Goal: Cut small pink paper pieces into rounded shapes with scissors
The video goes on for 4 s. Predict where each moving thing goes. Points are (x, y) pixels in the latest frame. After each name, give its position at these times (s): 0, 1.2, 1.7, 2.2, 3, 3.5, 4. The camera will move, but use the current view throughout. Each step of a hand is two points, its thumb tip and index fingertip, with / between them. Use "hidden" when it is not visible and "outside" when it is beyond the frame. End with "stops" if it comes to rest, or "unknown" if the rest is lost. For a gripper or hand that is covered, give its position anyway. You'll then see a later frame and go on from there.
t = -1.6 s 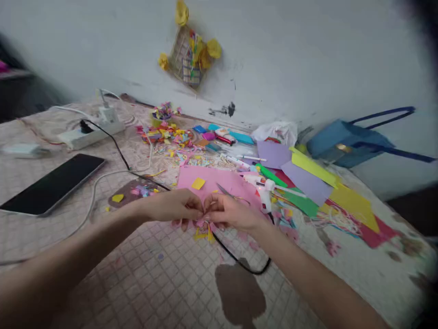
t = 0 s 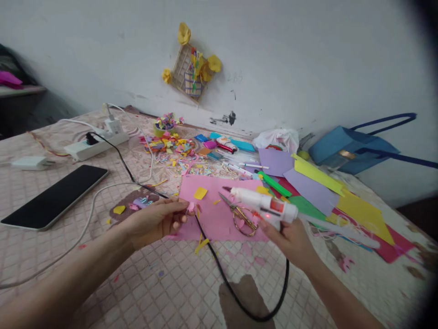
white hot glue gun: (264, 204) (236, 224) (232, 229) (230, 233) (231, 235) (255, 222) (274, 203)
right hand: (259, 220)/(259, 222) (238, 239)/(235, 234) (237, 241)/(235, 241) (237, 242)/(237, 243) (239, 242)/(237, 244) (256, 233)/(260, 239) (279, 215)/(281, 213)

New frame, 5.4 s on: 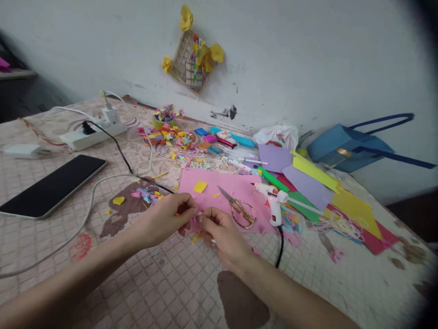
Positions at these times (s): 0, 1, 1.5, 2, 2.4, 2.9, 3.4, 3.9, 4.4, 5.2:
small pink paper ornament: (198, 216) (197, 222) (195, 234) stops
left hand: (200, 211)/(196, 219) (196, 210)/(194, 210) (199, 238)/(198, 246) (202, 243)/(195, 244) (201, 247)/(198, 244) (200, 238)/(193, 243) (200, 240)/(191, 243) (197, 241)/(192, 242) (200, 245)/(195, 244) (187, 262)/(186, 258)
right hand: (197, 215)/(205, 225) (202, 230)/(205, 217) (202, 238)/(202, 228) (198, 241)/(200, 241) (199, 240)/(201, 243) (201, 232)/(197, 234) (200, 231)/(196, 230) (200, 231)/(197, 228) (200, 246)/(195, 231) (213, 243)/(206, 236)

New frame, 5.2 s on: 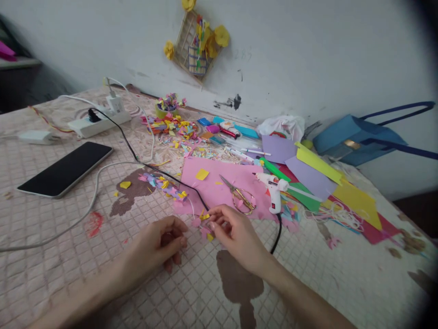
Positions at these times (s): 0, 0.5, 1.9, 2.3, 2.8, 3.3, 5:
left hand: (189, 240)/(188, 237) (169, 232)/(165, 242) (152, 195)/(151, 200) (149, 184)/(156, 179) (154, 184)/(173, 176) (151, 178)/(166, 170) (184, 209)/(189, 215)
right hand: (213, 224)/(207, 218) (282, 199)/(278, 197) (235, 232)/(233, 235) (232, 229)/(235, 233) (231, 224)/(232, 233) (234, 221)/(233, 229) (228, 208)/(221, 202)

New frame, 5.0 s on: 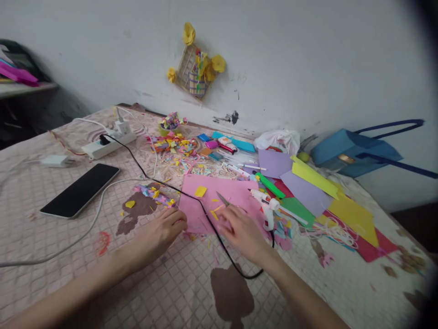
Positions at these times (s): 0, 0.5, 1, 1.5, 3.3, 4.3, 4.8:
gold-handled scissors: (229, 206) (229, 206) (229, 206) (229, 206) (236, 209) (281, 212) (241, 206)
left hand: (182, 229)/(187, 234) (178, 234)/(188, 231) (187, 244)/(195, 245) (203, 249)/(204, 254) unknown
right hand: (223, 227)/(216, 222) (218, 228)/(214, 230) (208, 213)/(206, 209) (189, 195)/(189, 195) (243, 219)/(239, 213) (277, 232)/(285, 220) (244, 220)/(242, 208)

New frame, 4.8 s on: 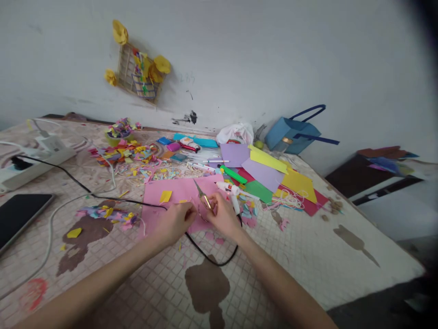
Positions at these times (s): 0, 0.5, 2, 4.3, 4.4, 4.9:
gold-handled scissors: (206, 200) (190, 202) stops
left hand: (194, 213)/(196, 219) (207, 235)/(212, 235) (213, 245)/(220, 246) (195, 266)/(198, 270) (218, 257)/(210, 275) (215, 278)/(208, 292)
right hand: (211, 212)/(207, 202) (235, 224)/(230, 217) (252, 201)/(251, 199) (257, 195)/(255, 197) (261, 192)/(258, 191) (280, 190)/(278, 194)

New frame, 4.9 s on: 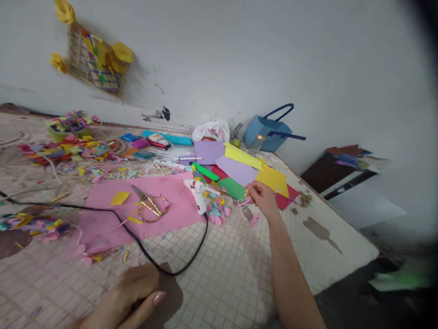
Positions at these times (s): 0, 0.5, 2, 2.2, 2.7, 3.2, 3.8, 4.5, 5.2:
left hand: (159, 294)/(145, 316) (158, 299)/(146, 319) (173, 305)/(160, 319) (176, 303)/(169, 316) (169, 273)/(179, 268) (168, 272)/(170, 271) (167, 270)/(167, 275) (167, 271)/(168, 277) (166, 265)/(171, 266)
right hand: (248, 186)/(247, 191) (230, 204)/(233, 210) (195, 155)/(194, 151) (209, 175)/(208, 170) (221, 211)/(221, 212) (216, 218)/(219, 219) (226, 198)/(219, 199) (228, 207)/(222, 204) (216, 202)/(215, 205)

